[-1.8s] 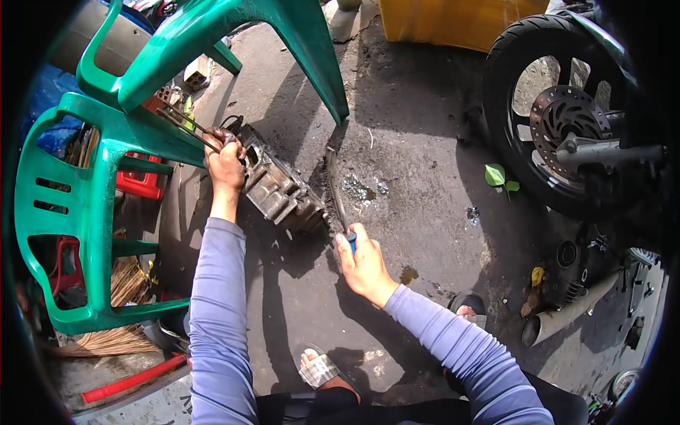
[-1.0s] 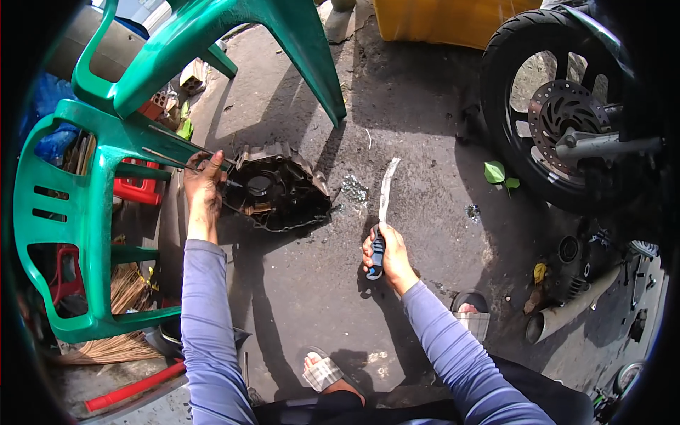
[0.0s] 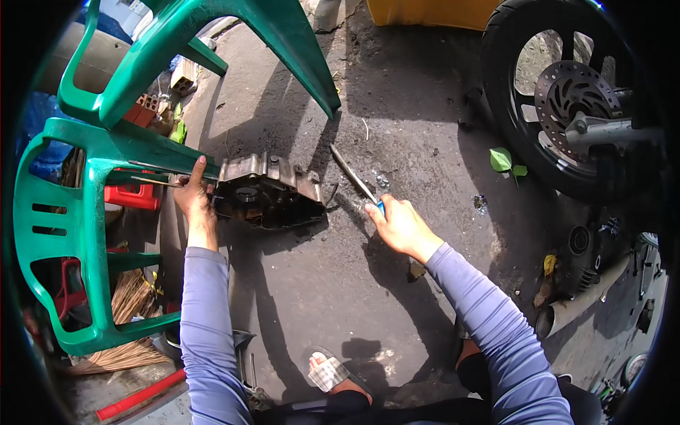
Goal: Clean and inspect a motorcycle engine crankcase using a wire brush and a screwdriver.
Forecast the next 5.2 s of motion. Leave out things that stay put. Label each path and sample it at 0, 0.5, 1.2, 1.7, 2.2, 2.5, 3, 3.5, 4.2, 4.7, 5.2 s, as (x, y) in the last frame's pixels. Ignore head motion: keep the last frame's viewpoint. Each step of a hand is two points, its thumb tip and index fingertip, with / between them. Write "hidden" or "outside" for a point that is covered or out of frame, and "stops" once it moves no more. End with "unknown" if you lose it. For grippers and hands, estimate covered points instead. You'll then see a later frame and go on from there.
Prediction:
metal engine crankcase half with long studs: (270, 191) (261, 205) (264, 195) (267, 187) (271, 189) (271, 192) (274, 211) (263, 225) (267, 219) (294, 227) (325, 239)
wire brush with blue handle: (364, 189) (332, 244) (323, 225) (327, 234) (325, 235) (336, 236) (344, 228) (344, 260) (389, 180) (417, 190) (417, 190)
left hand: (205, 160)/(195, 167) (192, 188)/(184, 192) (202, 168)/(191, 167) (201, 156)/(195, 154) (207, 156)/(198, 155) (204, 165)/(192, 162) (199, 182)/(195, 183) (188, 230)/(184, 205) (216, 209)/(205, 195) (332, 194)/(303, 151) (296, 250)/(296, 238)
right hand: (367, 207)/(381, 211) (325, 267)/(334, 271) (317, 241)/(326, 249) (323, 258)/(333, 260) (320, 258)/(331, 262) (343, 261)/(353, 266) (344, 241)/(352, 251) (342, 280)/(349, 282) (402, 207)/(415, 201) (267, 125)/(274, 103) (447, 198)/(422, 159)

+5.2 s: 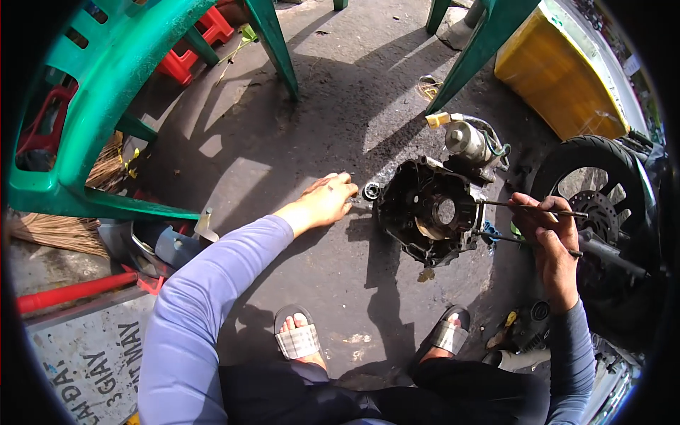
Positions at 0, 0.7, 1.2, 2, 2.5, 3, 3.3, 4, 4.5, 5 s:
metal engine crankcase half with long studs: (433, 210) (450, 225) (453, 231) (448, 237) (434, 241) (437, 240) (446, 241) (408, 259) (272, 400) (256, 415)
small round metal bearing: (371, 191) (375, 190) (428, 206) (431, 211) (422, 200) (379, 224) (298, 264) outside outside outside
left hand: (353, 203)/(358, 192) (373, 199)/(374, 188) (422, 218)/(424, 206) (422, 219)/(426, 212) (423, 206)/(417, 202) (373, 223)/(372, 224) (290, 266)/(294, 267) outside outside outside
right hand: (546, 231)/(547, 202) (540, 275)/(541, 260) (533, 279)/(533, 267) (540, 291)/(526, 275) (513, 296)/(502, 293) (485, 293)/(496, 272) (491, 290)/(499, 273) (479, 271)/(486, 246) (289, 408)/(281, 394) (244, 419)/(230, 406)

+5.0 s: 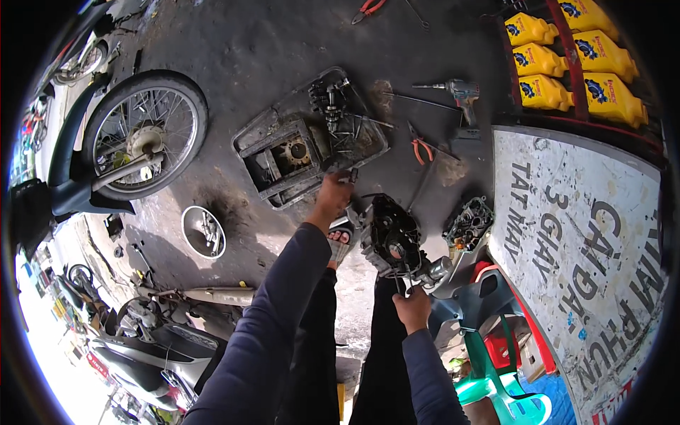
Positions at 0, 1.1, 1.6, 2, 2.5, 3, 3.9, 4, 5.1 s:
metal engine crankcase half with long studs: (391, 236) (458, 325) outside hidden hidden hidden hidden hidden hidden
left hand: (355, 182)/(353, 176) (254, 341)/(249, 330) (211, 313)/(205, 300) (219, 313)/(215, 306) (206, 334)/(205, 332) (253, 348)/(248, 344) unknown
right hand: (399, 295)/(410, 295) (478, 392)/(501, 382) outside unknown

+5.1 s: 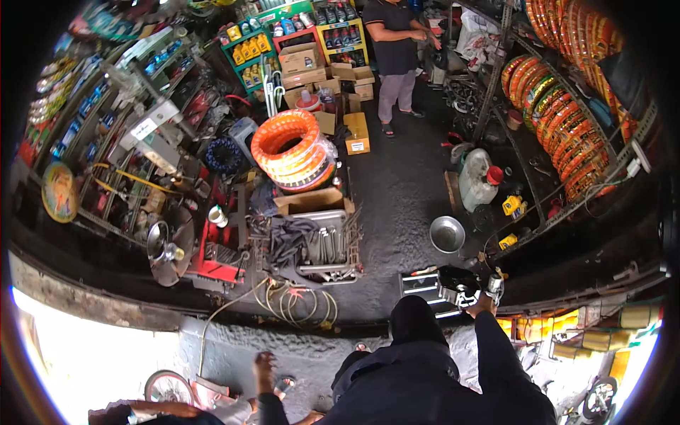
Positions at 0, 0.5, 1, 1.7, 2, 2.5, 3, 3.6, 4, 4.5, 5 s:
metal engine crankcase half with long studs: (461, 287) (456, 250) (453, 236) (453, 229) (451, 237) (454, 241) (452, 248) (450, 267) stops
paintbrush with red handle: hidden hidden hidden hidden hidden hidden hidden (412, 282) (412, 282) (411, 284) (425, 242)
left hand: (270, 351)/(275, 350) (340, 252)/(336, 251) (359, 151)/(358, 149) (359, 154)/(357, 155) (354, 164)/(351, 164) (367, 171)/(363, 170) (376, 175)/(375, 175) (355, 170)/(353, 171) (354, 172)/(353, 172) (364, 171)/(363, 171) (365, 177)/(363, 176)
right hand: (469, 307)/(480, 294) (459, 269)/(470, 269) (434, 258)/(441, 262) (430, 253)/(440, 257) (429, 261)/(439, 264) (429, 261)/(435, 264) (419, 265)/(423, 270) (426, 297)/(433, 298) (425, 299)/(432, 301) (411, 274)/(412, 281) (417, 244)/(418, 249)

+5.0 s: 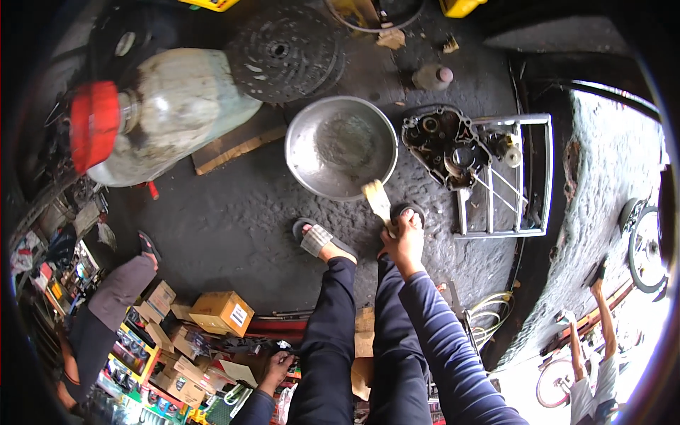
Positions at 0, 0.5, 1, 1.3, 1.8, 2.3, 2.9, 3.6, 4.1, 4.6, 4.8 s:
paintbrush with red handle: (380, 206) (360, 152) stops
dark grey cloth rag: hidden hidden hidden (439, 388) (439, 388) (439, 388) (458, 410) (462, 381) (462, 381) (475, 406) (449, 420)
left hand: (294, 355)/(294, 355) (269, 356)/(268, 355) (195, 348)/(192, 343) (140, 284)/(133, 274) outside (346, 418)/(359, 399) (448, 397)/(432, 388) (404, 421)/(418, 407) (346, 372)/(366, 344) (470, 410)/(458, 404) (455, 413)/(451, 404)
right hand: (392, 228)/(401, 222) (377, 321)/(357, 282) (427, 407)/(488, 399) (373, 398)/(393, 394) (288, 381)/(287, 375) (393, 384)/(388, 378) outside outside (437, 380)/(432, 371) outside outside

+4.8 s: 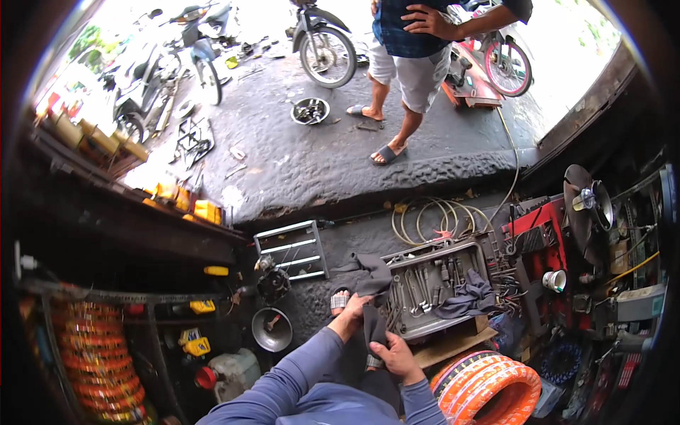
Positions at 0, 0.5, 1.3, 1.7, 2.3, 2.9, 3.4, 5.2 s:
dark grey cloth rag: (372, 297) (347, 360) outside outside outside outside outside outside
left hand: (369, 292)/(374, 293) (316, 408)/(314, 399) outside outside outside outside outside outside
right hand: (374, 341)/(370, 335) (364, 306)/(359, 307) outside outside outside outside outside outside

